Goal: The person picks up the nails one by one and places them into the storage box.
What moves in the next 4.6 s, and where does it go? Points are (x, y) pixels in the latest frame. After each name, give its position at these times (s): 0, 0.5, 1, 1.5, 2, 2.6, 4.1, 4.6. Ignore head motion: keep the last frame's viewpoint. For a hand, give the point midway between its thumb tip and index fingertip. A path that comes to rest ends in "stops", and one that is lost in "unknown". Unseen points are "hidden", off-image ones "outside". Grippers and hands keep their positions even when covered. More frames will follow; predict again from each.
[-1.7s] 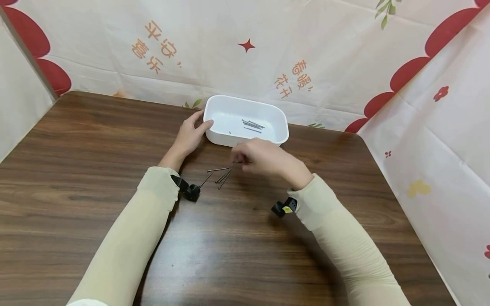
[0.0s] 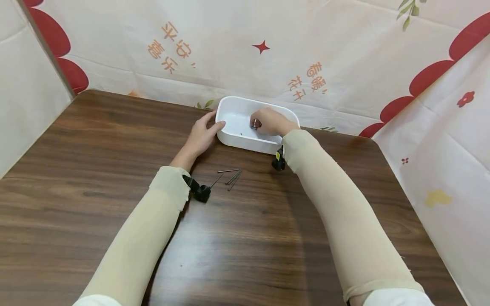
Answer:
thin metal nail: (234, 181) (234, 181) (234, 181) (234, 181) (234, 181) (233, 180) (252, 154) (267, 132)
right hand: (264, 127) (265, 127) (267, 128) (258, 155) (249, 165) (243, 178) (259, 156) (274, 135)

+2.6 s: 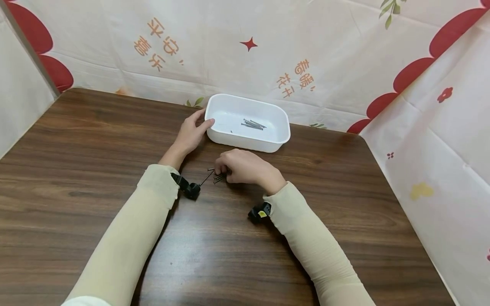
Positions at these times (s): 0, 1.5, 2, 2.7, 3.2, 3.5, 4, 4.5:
thin metal nail: (223, 178) (241, 151) (256, 129) (256, 119) (251, 123) (252, 123) hidden hidden
right hand: (233, 175) (248, 152) (263, 132) (263, 120) (262, 126) (265, 124) (267, 123) (254, 153)

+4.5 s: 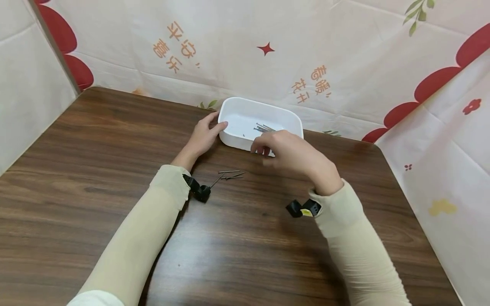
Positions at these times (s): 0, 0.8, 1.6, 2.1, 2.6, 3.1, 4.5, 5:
thin metal nail: (236, 175) (236, 175) (230, 175) (229, 175) (236, 172) (254, 150) (266, 123) (263, 126)
right hand: (267, 158) (249, 173) (241, 178) (243, 178) (245, 172) (259, 150) (272, 124) (272, 126)

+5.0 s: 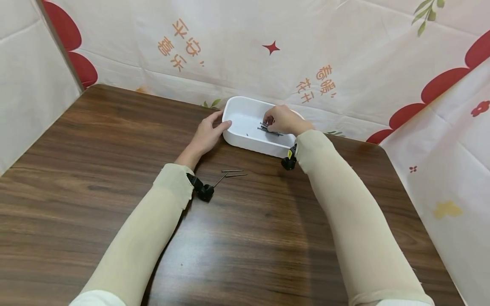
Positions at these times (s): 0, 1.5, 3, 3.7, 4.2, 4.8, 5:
thin metal nail: (219, 182) (219, 182) (218, 181) (220, 182) (223, 181) (235, 170) (247, 165)
right hand: (276, 126) (269, 136) (230, 182) (234, 184) (236, 184) (245, 173) (254, 165)

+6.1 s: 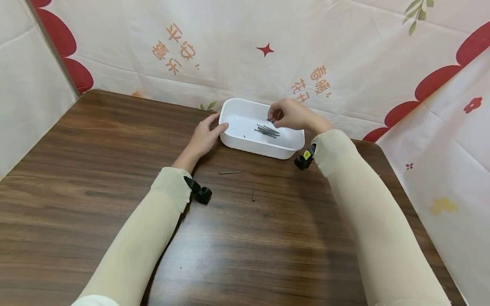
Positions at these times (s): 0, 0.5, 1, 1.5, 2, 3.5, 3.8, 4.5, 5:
right hand: (280, 123) (278, 125) (275, 128) (277, 127) (286, 129) (268, 187) (261, 192) (258, 190) (257, 193)

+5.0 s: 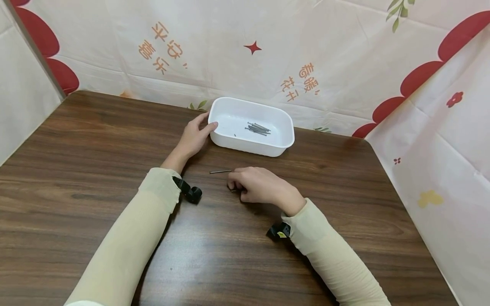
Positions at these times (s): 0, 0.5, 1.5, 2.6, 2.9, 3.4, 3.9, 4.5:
thin metal nail: (237, 190) (238, 189) (255, 154) (258, 125) (256, 126) (256, 127) hidden hidden
right hand: (247, 191) (248, 191) (260, 155) (267, 127) (263, 126) (264, 128) (263, 121) (246, 144)

